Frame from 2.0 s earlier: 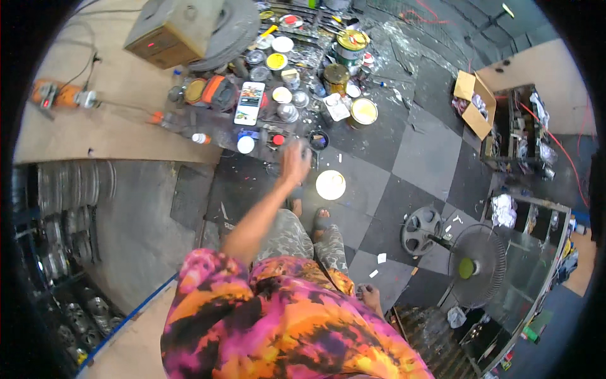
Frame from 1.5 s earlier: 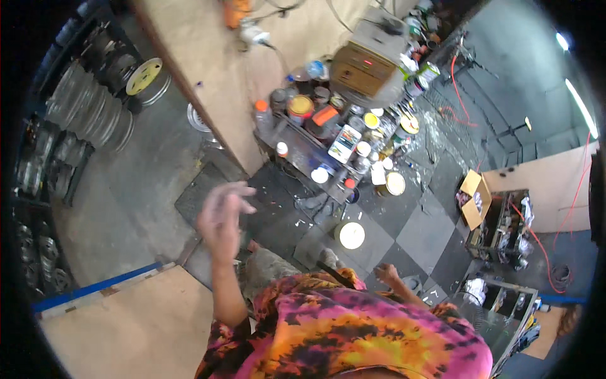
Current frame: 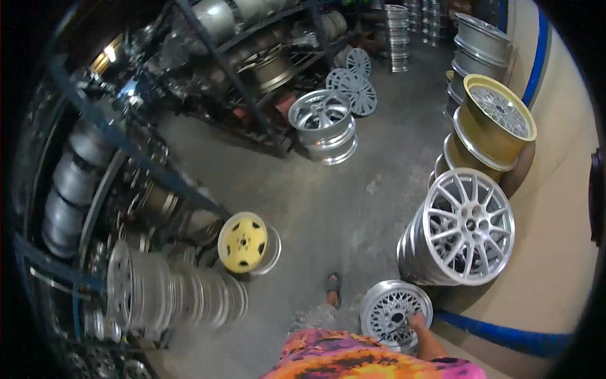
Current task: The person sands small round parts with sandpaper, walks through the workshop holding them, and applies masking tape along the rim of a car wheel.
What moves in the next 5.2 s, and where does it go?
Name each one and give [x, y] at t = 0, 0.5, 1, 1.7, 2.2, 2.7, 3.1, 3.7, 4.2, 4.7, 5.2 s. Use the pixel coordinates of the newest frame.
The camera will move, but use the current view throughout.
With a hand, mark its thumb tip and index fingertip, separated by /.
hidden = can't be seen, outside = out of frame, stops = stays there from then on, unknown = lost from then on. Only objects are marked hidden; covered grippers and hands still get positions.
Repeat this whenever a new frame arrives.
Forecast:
left hand: [287, 360]/[286, 360] [332, 126]/[331, 132] [348, 163]/[346, 167] [420, 66]/[419, 70] [411, 67]/[408, 70] [441, 32]/[440, 34] [429, 33]/[428, 35] [427, 28]/[426, 30] [419, 20]/[418, 22] [408, 4]/[408, 6] [404, 1]/[404, 3]
right hand: [407, 318]/[413, 317] [405, 231]/[407, 235] [443, 141]/[445, 145] [458, 114]/[458, 116] [463, 76]/[461, 78] [467, 66]/[468, 69] [460, 42]/[461, 43] [445, 39]/[446, 40] [420, 21]/[421, 23] [412, 21]/[413, 22] [409, 11]/[410, 12]

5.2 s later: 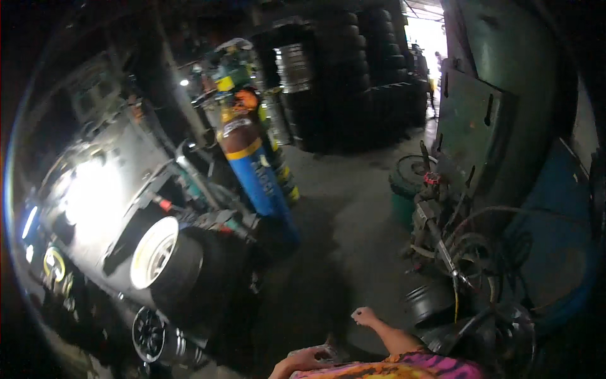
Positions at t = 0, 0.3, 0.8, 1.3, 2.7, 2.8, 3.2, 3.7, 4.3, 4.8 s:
small piece of sandpaper: hidden hidden hidden hidden hidden hidden [247, 117] [238, 118] [229, 119] [216, 122]
left hand: [330, 366]/[327, 361] [326, 287]/[329, 282] [335, 183]/[337, 184] [322, 141]/[321, 145] [255, 121]/[254, 124] [253, 130]/[253, 134] [246, 154]/[246, 155] [222, 125]/[223, 126] [220, 140]/[220, 139] [204, 134]/[205, 135]
right hand: [350, 318]/[353, 318] [390, 312]/[393, 314] [386, 233]/[389, 234] [361, 169]/[363, 169] [295, 138]/[298, 139] [285, 135]/[287, 136] [247, 117]/[249, 118] [261, 132]/[263, 133] [228, 119]/[229, 120] [226, 125]/[228, 125]

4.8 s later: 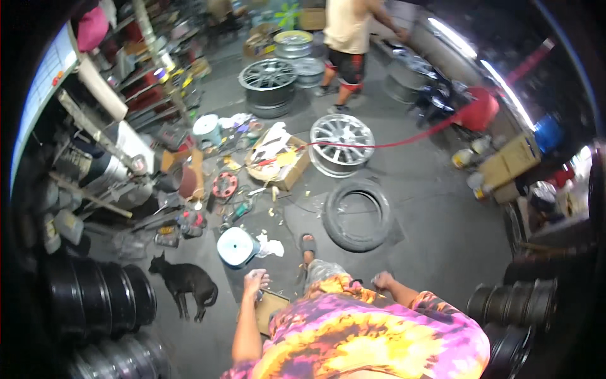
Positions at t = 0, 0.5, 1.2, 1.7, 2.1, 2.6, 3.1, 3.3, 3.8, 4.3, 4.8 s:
light blue plastic stool: [207, 129] [207, 129] [207, 129] [207, 129] [207, 129] [207, 129] [207, 129] [207, 129] [207, 129] [219, 130] [215, 145]
small piece of sandpaper: [362, 241] [328, 164] hidden hidden hidden hidden hidden hidden hidden hidden hidden
left hand: [265, 271]/[267, 272] [248, 250]/[251, 254] [204, 199]/[207, 201] [209, 187]/[213, 187] [204, 111]/[202, 122] [212, 70]/[208, 74] [207, 66]/[205, 69] [205, 61]/[204, 65] [205, 58]/[204, 62] [254, 59]/[251, 60] [268, 66]/[266, 66]
right hand: [373, 281]/[376, 287] [326, 167]/[325, 169] [294, 137]/[296, 137] [287, 127]/[286, 128] [278, 104]/[275, 106] [264, 108]/[268, 113] [226, 96]/[231, 100] [220, 87]/[226, 90] [209, 68]/[212, 73] [228, 116]/[231, 120] [221, 134]/[223, 136]

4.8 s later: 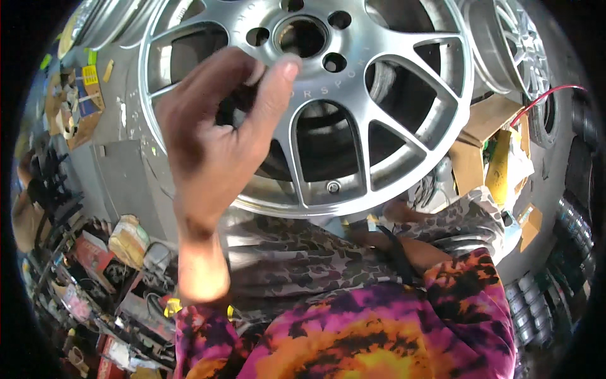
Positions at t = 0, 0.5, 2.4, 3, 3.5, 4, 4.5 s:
roll of yellow masking tape: [393, 142] [393, 142] [498, 116] [540, 164] [557, 190] [526, 299] [320, 374]
left hand: [285, 66]/[264, 81] [59, 116]/[94, 116] [281, 22]/[266, 61] unknown
right hand: [349, 233]/[345, 222] [343, 205]/[340, 194] [476, 94]/[491, 91] [510, 109]/[513, 107] [524, 140]/[525, 137] [488, 209]/[504, 195] [351, 254]/[359, 252]

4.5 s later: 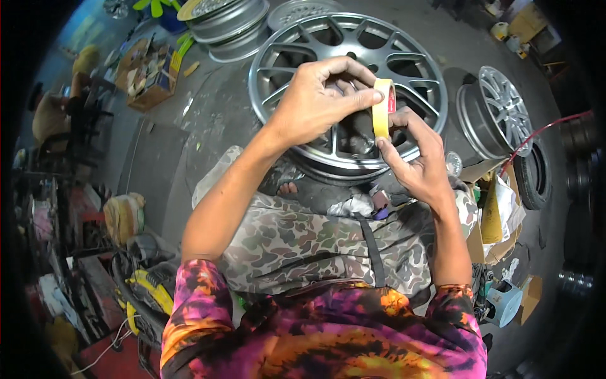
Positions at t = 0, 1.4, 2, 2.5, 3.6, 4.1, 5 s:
roll of yellow masking tape: [383, 109] [286, 162] [285, 165] [287, 164] [289, 164] [287, 165] [293, 165]
left hand: [373, 100]/[370, 85] [264, 107]/[262, 110] [263, 106]/[262, 111] [265, 104]/[261, 108] [283, 120]/[285, 120] [272, 105]/[281, 113] [267, 105]/[280, 112]
right hand: [384, 142]/[390, 124] [289, 174]/[287, 151] [287, 177]/[286, 150] [287, 175]/[286, 149] [289, 176]/[289, 152] [289, 177]/[288, 154] [306, 185]/[298, 157]

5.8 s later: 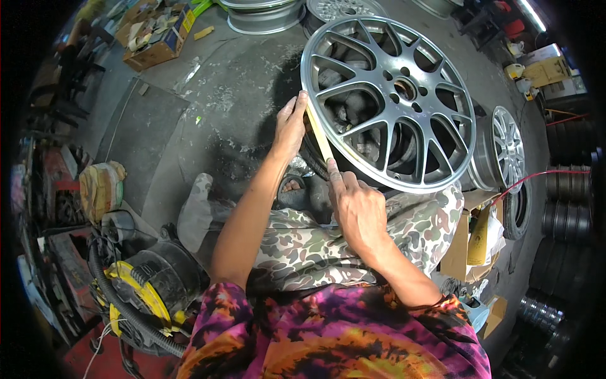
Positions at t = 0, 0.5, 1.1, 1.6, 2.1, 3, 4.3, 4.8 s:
roll of yellow masking tape: [331, 171] [335, 175] [345, 168] [335, 175] [345, 170] [336, 174] [355, 178] [363, 185]
left hand: [302, 94]/[314, 95] [308, 108]/[321, 110] [313, 109]/[324, 114] [306, 118]/[312, 115] [301, 88]/[315, 107] [308, 112]/[316, 117] [319, 132]/[327, 134] [324, 144]/[330, 145]
right hand: [339, 192]/[337, 162] [340, 196]/[339, 168] [352, 199]/[351, 163] [348, 201]/[342, 165] [354, 194]/[346, 164] [350, 203]/[346, 170] [373, 207]/[363, 170] [380, 208]/[369, 173]

